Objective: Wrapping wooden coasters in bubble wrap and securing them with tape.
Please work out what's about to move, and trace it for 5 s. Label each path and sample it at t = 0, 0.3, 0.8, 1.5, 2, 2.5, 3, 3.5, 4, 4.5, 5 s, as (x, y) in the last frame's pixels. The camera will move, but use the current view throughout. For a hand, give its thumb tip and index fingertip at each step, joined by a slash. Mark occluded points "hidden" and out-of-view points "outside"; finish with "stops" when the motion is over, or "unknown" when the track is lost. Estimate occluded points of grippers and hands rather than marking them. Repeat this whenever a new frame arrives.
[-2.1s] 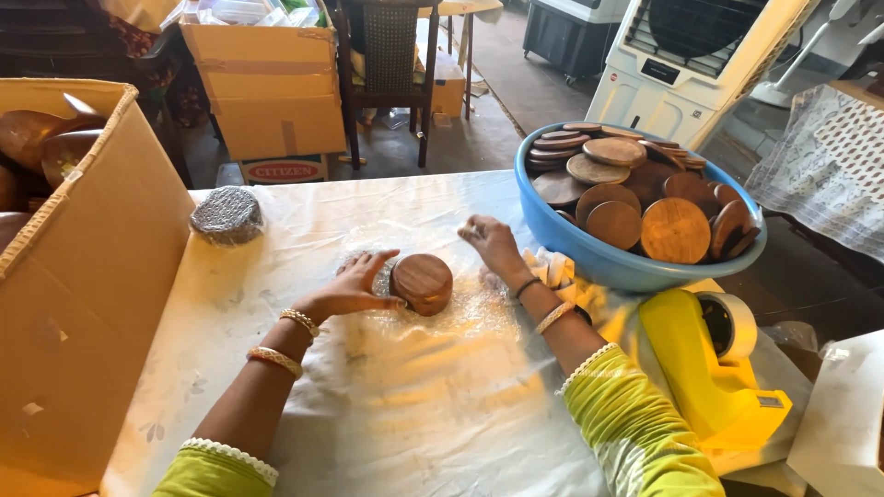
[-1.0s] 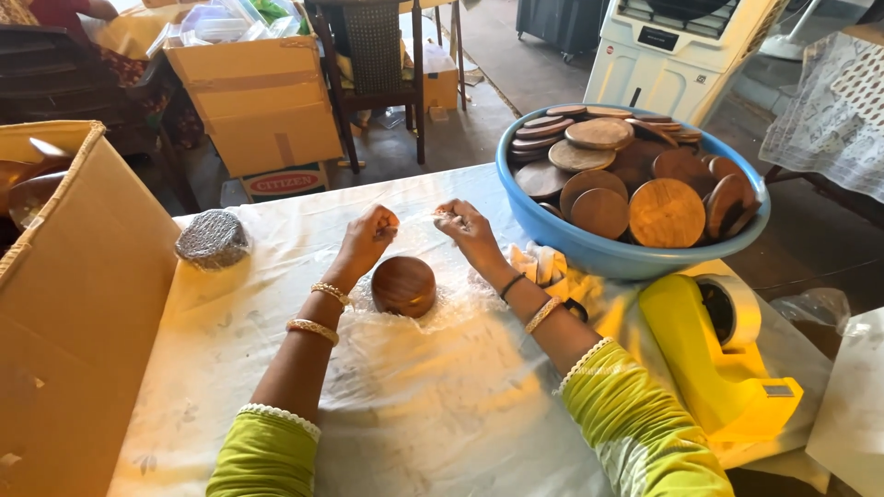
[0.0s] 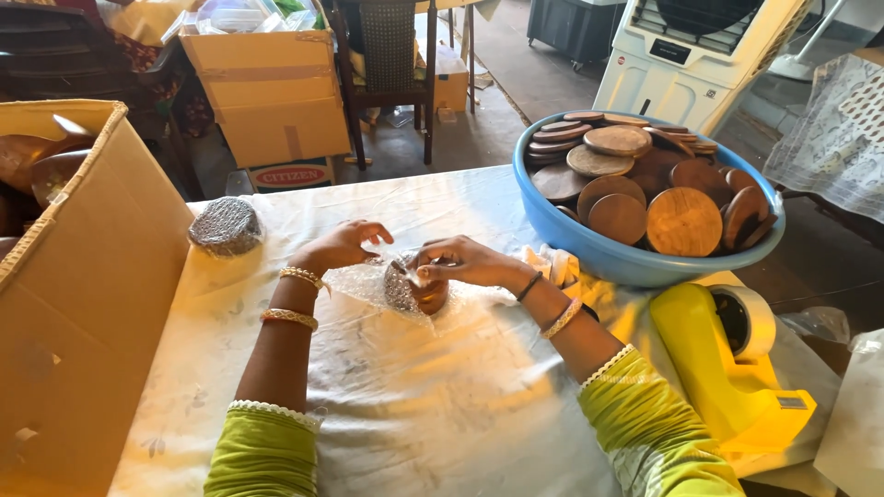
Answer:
clear bubble wrap sheet: (409, 286) (410, 284) (421, 286) (427, 289) (432, 291) (428, 282) (421, 287) stops
left hand: (384, 262)/(390, 243) (379, 239)/(370, 232) (405, 250)/(407, 248) (401, 268)/(406, 263) (416, 280)/(417, 270) (421, 285)/(420, 274) (424, 288)/(420, 235) (421, 288)/(425, 241) (411, 281)/(412, 271) (394, 324)/(400, 326) (424, 305)/(420, 300)
right hand: (420, 274)/(417, 274) (418, 279)/(409, 261) (410, 283)/(412, 239) (423, 280)/(418, 270) (470, 292)/(466, 265) (450, 266)/(460, 264) (425, 245)/(412, 251) (437, 246)/(430, 238) (425, 260)/(416, 270) (411, 286)/(409, 273) (431, 292)/(407, 278)

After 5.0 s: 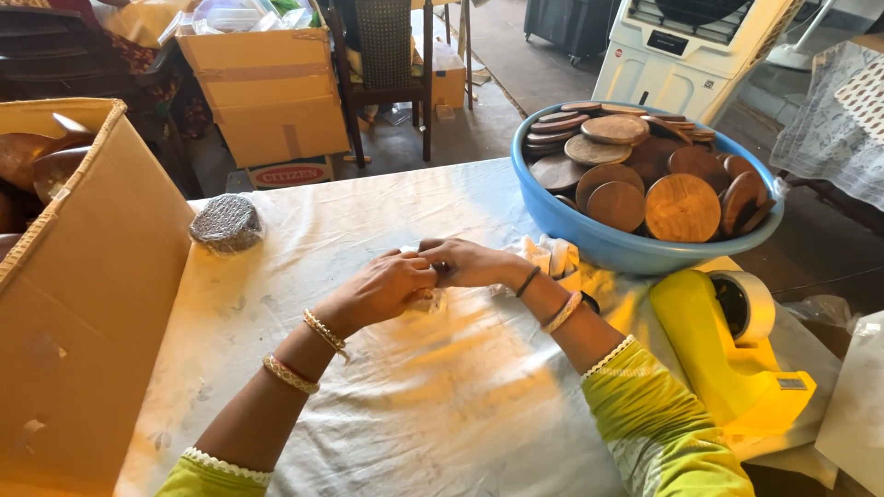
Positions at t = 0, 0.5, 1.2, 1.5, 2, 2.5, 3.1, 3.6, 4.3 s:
clear bubble wrap sheet: (421, 283) (418, 277) (419, 287) (409, 278) (401, 273) stops
left hand: (428, 296)/(424, 292) (413, 324)/(411, 315) (416, 278)/(416, 272) (395, 254)/(391, 250) (351, 251)/(347, 246) (380, 282)/(377, 253) (365, 293)/(360, 278) (365, 310)/(372, 286) (364, 299)/(369, 273)
right hand: (434, 284)/(410, 271) (426, 300)/(410, 278) (425, 299)/(408, 275) (412, 292)/(404, 269) stops

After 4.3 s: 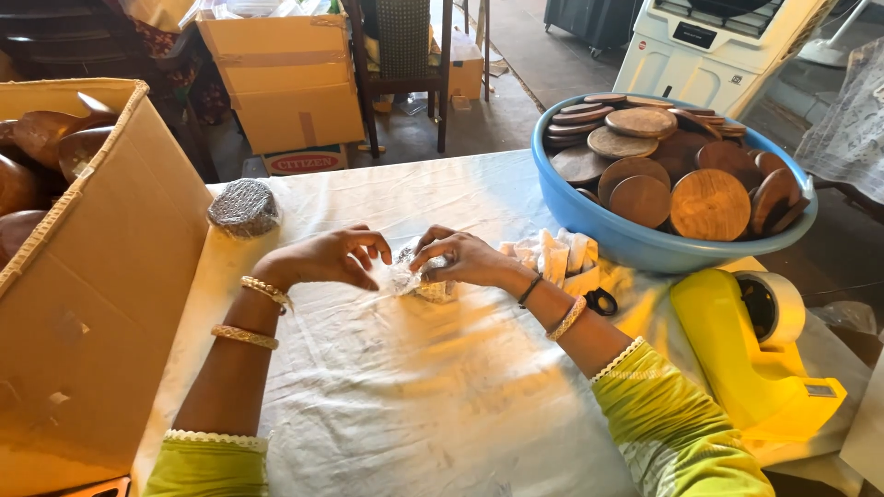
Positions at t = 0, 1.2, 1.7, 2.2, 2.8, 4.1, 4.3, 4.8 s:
left hand: (377, 293)/(382, 267) (416, 260)/(410, 234) (416, 259)/(409, 240) (420, 263)/(415, 252) (419, 254)/(412, 246) (422, 263)/(425, 239) (423, 263)/(418, 247) (424, 271)/(422, 263)
right hand: (424, 282)/(412, 270) (426, 279)/(419, 241) (424, 274)/(420, 261) (423, 275)/(423, 258) (425, 275)/(420, 258) (431, 263)/(429, 259) (433, 262)/(429, 258) (440, 248)/(433, 246)

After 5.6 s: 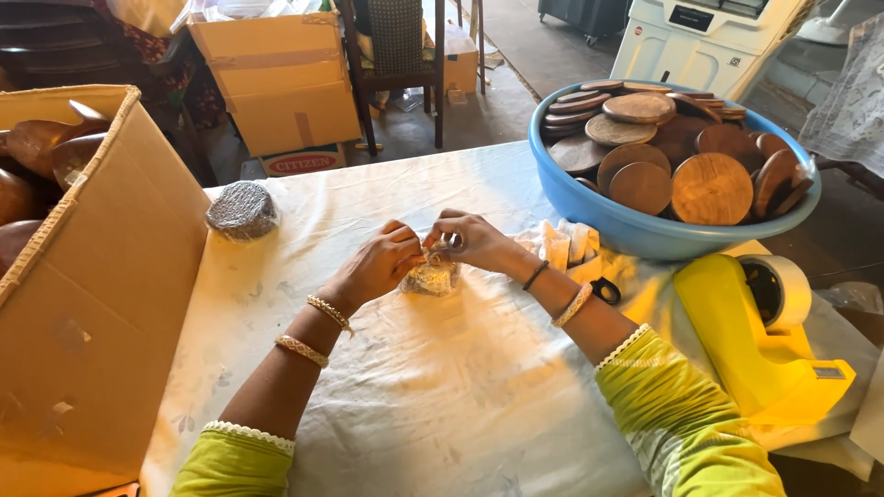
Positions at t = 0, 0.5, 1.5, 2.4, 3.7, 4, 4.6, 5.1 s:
left hand: (421, 262)/(418, 257) (420, 262)/(416, 252) (415, 268)/(420, 256) (423, 260)/(423, 225) (418, 290)/(427, 266) (417, 294)/(427, 266) (417, 290)/(427, 268) (411, 293)/(423, 264)
right hand: (433, 259)/(425, 247) (433, 262)/(426, 250) (436, 260)/(429, 252) (434, 264)/(427, 252) (438, 269)/(428, 256) (440, 267)/(429, 257) (498, 239)/(495, 236) (832, 316)/(831, 316)

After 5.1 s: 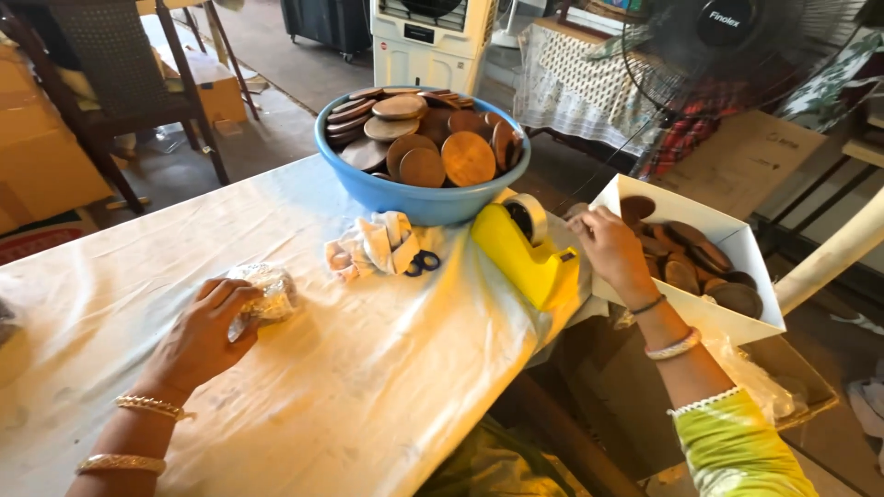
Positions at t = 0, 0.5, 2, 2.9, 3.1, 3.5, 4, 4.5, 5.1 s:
strip of clear tape: hidden (559, 243) (588, 274) (333, 264) (262, 269) (247, 284) (256, 282) (263, 280) (266, 285)
right hand: (570, 222)/(570, 223) (563, 240)/(565, 243) (594, 281)/(593, 277) (352, 273)/(357, 268) (265, 271)/(276, 267) (251, 283)/(260, 274) (262, 286)/(264, 263) (271, 284)/(268, 269) (278, 289)/(266, 281)

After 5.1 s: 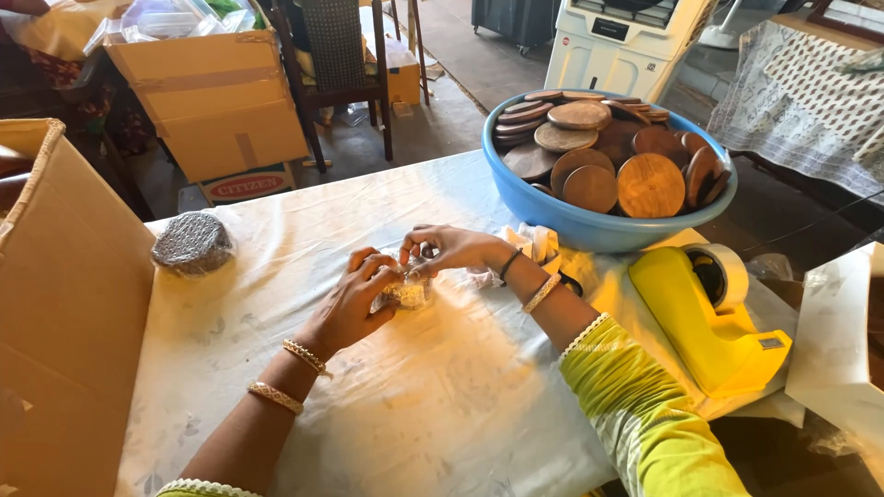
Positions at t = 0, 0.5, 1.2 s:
right hand: (411, 276)/(403, 265) (419, 266)/(408, 261) (487, 284)/(483, 273)

